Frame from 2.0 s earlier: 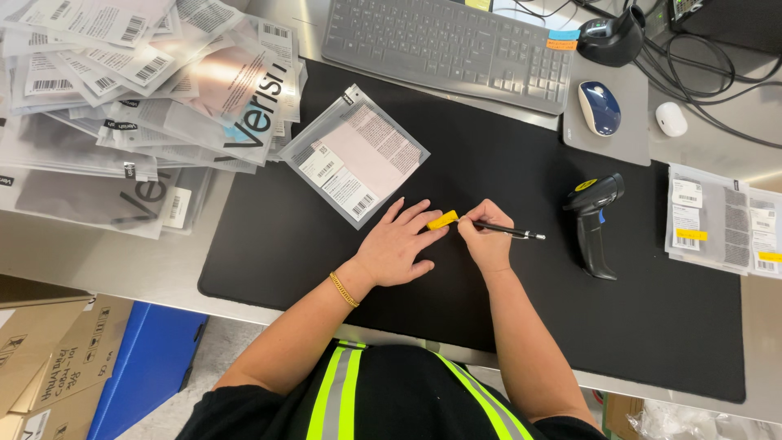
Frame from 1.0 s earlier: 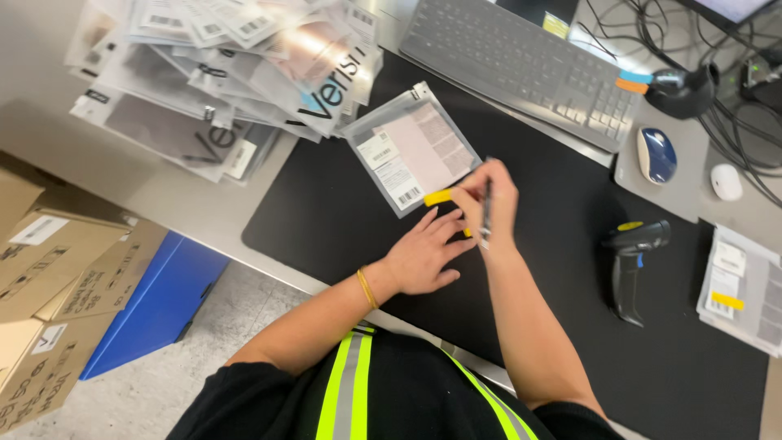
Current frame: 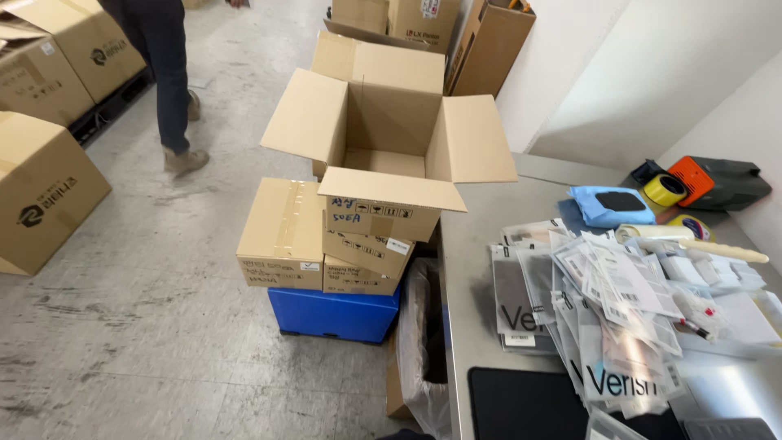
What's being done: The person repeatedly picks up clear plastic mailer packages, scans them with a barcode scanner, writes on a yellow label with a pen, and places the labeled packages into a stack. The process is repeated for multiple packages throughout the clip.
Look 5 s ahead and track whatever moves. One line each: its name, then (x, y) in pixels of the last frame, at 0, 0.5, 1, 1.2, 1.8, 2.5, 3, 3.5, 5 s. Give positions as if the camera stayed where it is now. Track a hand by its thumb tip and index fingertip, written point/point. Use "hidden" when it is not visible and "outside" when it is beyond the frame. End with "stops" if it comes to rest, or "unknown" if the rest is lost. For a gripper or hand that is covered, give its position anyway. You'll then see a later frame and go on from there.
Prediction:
clear mailer with pink item: (613, 429) outside outside outside outside stops
clear mailer with pink item: hidden hidden hidden hidden hidden (593, 225) (632, 396) (617, 435) (617, 435)
left hand: outside/(565, 414) (597, 431)/(605, 439) outside outside outside/(567, 427) (565, 242)/(567, 229) (582, 407)/(593, 403) outside outside

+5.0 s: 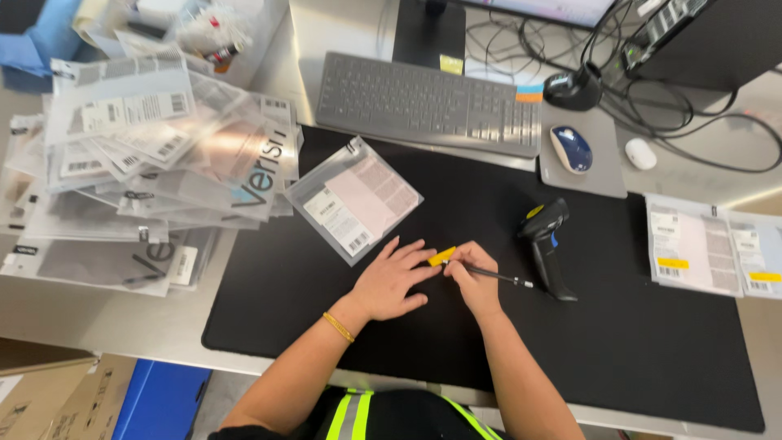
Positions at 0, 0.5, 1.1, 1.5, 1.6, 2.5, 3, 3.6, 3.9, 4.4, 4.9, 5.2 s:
black pen: (496, 275) (495, 270) (497, 270) (504, 272) (500, 271) (502, 271) (500, 272) (501, 269) (507, 269) (497, 281) (483, 280) (473, 283)
right hand: (455, 262)/(454, 262) (454, 262)/(458, 267) (456, 260)/(459, 264) (464, 257)/(467, 261) (469, 249)/(472, 253) (461, 260)/(468, 264) (459, 262)/(464, 266) (461, 260)/(467, 265) (465, 258)/(471, 263) (479, 250)/(472, 245) (470, 248)/(462, 252) (455, 255)/(458, 258)

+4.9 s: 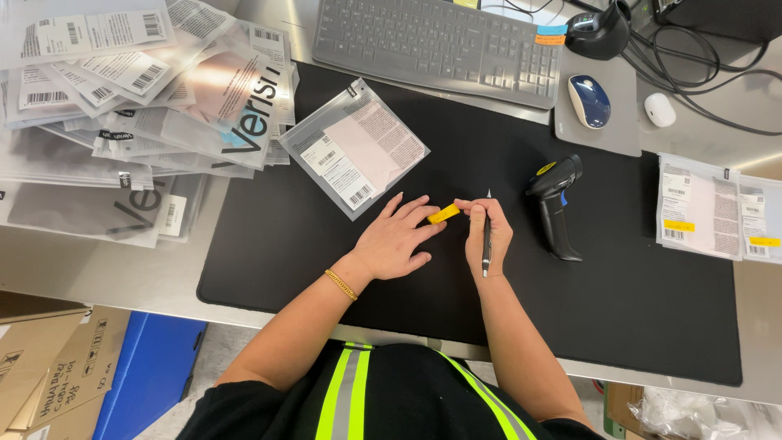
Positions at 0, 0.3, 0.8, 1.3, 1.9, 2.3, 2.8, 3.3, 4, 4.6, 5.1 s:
clear mailer with pink item: (354, 149) (354, 149) (354, 149) (354, 149) (332, 151) (663, 138) (605, 200) (599, 191) stops
clear mailer with blue item: (86, 27) (86, 27) (86, 27) hidden hidden hidden hidden outside (342, 155) (348, 153) (348, 153)
black barcode scanner: (552, 202) (552, 202) (552, 202) (552, 202) (552, 202) (552, 202) (552, 202) (552, 202) (549, 203) (419, 225) (499, 188)
black pen: (486, 237) (475, 240) (454, 219) (364, 172) (387, 151) (702, 214) (632, 225) (562, 236) (541, 224) (472, 233) (490, 220)
yellow sticky label: (444, 214) (440, 215) (440, 215) (344, 187) (338, 192) (607, 167) (576, 216) (576, 208) stops
right hand: (475, 202)/(465, 206) (458, 210)/(461, 213) (448, 211)/(465, 206) (356, 174)/(370, 160) (377, 146)/(395, 127) (686, 183)/(723, 198) (652, 229)/(676, 223) (551, 228)/(590, 231) (526, 224)/(558, 221) (437, 228)/(451, 225) (484, 210)/(511, 202)

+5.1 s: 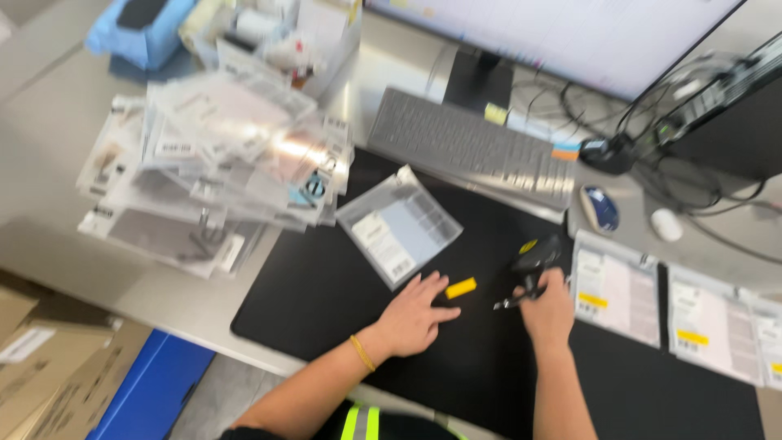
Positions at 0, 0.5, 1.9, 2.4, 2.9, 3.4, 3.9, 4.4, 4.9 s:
black pen: (523, 297) (527, 336) (518, 309) (528, 307) stops
left hand: (434, 325)/(457, 311) (444, 322)/(468, 302) stops
right hand: (518, 287)/(544, 283) (493, 296)/(471, 297) (477, 292)/(483, 298) (492, 283)/(495, 291) (483, 292)/(482, 291) (482, 293)/(486, 297) (482, 293)/(487, 298) (485, 293)/(491, 297) (488, 291)/(494, 296)

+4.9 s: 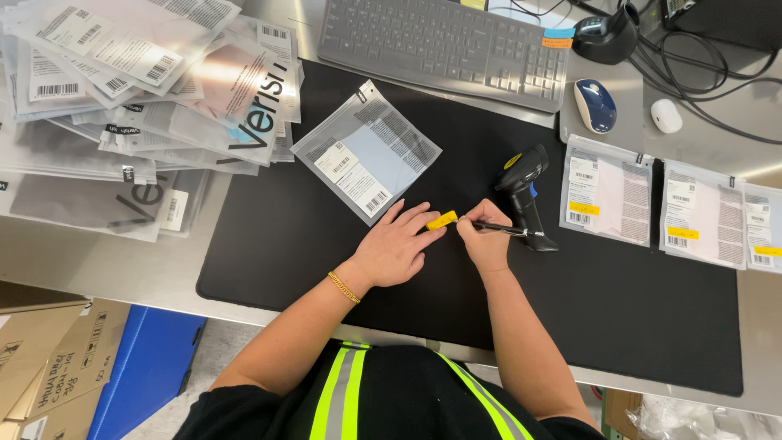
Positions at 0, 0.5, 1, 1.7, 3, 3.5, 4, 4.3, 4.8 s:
clear mailer with blue item: (367, 152) (367, 152) (367, 152) (346, 147) (591, 188) (609, 190) stops
clear mailer with small pink item: (128, 31) (128, 31) (128, 31) (128, 31) (128, 31) outside (356, 126) (358, 147) (358, 147)
black barcode scanner: (523, 193) (523, 193) (523, 193) (523, 193) (523, 193) (520, 181) (518, 176) (420, 207) (486, 167)
black pen: (503, 229) (482, 238) (398, 182) (404, 143) (585, 202) (516, 217) (515, 205) (474, 215) (487, 201)
yellow sticky label: (441, 220) (440, 218) (370, 191) (358, 193) (558, 201) (578, 208) stops
left hand: (420, 255)/(443, 230) (418, 255)/(440, 229) (408, 265)/(419, 226) (413, 238)/(386, 188) (344, 175)/(330, 128) (148, 27)/(157, 34) (398, 243)/(394, 201) (414, 282)/(417, 241) (416, 279)/(427, 236)
right hand: (464, 217)/(470, 221) (462, 209)/(465, 208) (388, 176)/(397, 168) (392, 147)/(405, 128) (569, 192)/(596, 196) (501, 213)/(531, 206) (503, 195)/(529, 191) (436, 211)/(449, 208) (470, 200)/(498, 192)

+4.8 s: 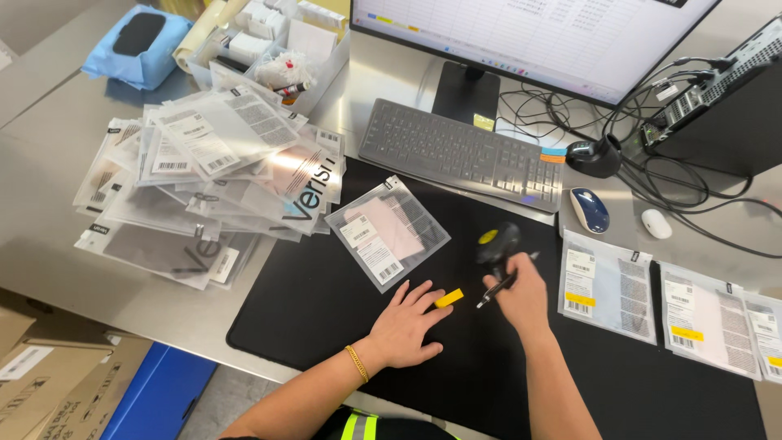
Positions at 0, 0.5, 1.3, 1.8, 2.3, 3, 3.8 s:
black barcode scanner: (500, 254) (534, 269) stops
black pen: (502, 284) (512, 323) (498, 331) (497, 322) (499, 319) (511, 326) (502, 309)
left hand: (439, 351)/(449, 311) (434, 349)/(449, 310) (443, 351)/(459, 312) (434, 342)/(448, 305) (432, 342)/(448, 309) (457, 344)/(476, 313) (437, 340)/(451, 308)
right hand: (487, 282)/(511, 276) (502, 289)/(487, 276) (465, 308)/(462, 309) (460, 299)/(455, 298) (465, 299)/(456, 298) (480, 310)/(482, 308) (465, 299)/(469, 303)

